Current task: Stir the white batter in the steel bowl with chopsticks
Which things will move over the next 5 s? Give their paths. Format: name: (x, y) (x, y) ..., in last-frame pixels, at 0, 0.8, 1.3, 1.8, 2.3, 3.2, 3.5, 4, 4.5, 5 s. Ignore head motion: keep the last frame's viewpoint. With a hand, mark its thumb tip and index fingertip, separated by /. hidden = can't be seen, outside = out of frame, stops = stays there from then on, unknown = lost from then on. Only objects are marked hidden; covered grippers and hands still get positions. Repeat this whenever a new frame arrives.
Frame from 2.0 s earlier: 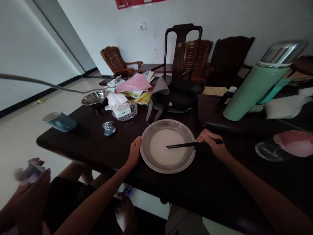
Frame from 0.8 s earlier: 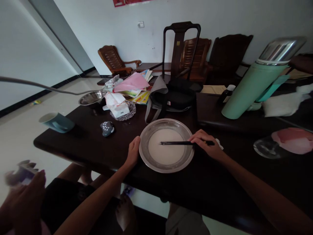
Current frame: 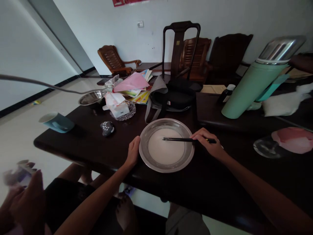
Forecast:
left hand: (141, 137)/(139, 146) (140, 136)/(143, 137) (142, 138)/(146, 131) stops

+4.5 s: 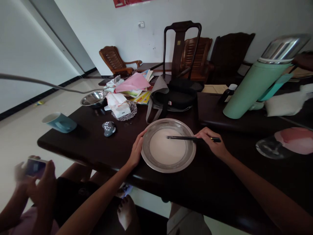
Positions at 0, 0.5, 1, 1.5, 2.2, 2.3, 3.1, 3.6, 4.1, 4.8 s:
pair of black chopsticks: (194, 138) (191, 143) (193, 138) (194, 143) (193, 143) (189, 143) (194, 139) (189, 143) (195, 140) (196, 140)

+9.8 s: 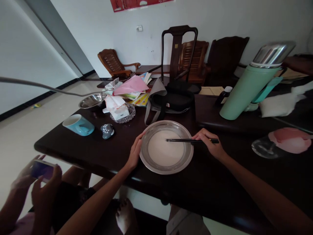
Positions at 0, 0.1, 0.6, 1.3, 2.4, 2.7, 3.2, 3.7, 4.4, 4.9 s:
pair of black chopsticks: (192, 140) (192, 145) (188, 142) (189, 141) (193, 143) (192, 142) (186, 145) (192, 142) (193, 144) (187, 143)

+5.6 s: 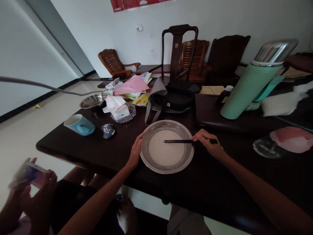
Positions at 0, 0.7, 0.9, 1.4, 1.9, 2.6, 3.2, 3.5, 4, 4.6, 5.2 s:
pair of black chopsticks: (191, 142) (191, 142) (189, 146) (193, 143) (186, 146) (187, 146) (188, 147) (191, 146) (191, 142) (191, 141) (189, 149)

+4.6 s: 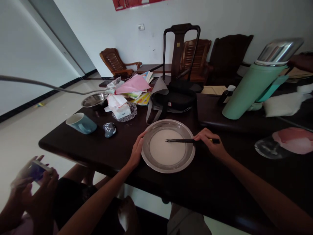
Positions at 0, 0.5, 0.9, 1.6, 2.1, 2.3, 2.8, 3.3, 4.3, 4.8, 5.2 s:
pair of black chopsticks: (193, 141) (191, 148) (191, 148) (192, 141) (193, 147) (195, 140) (191, 147) (198, 142) (198, 143) (189, 144) (195, 140)

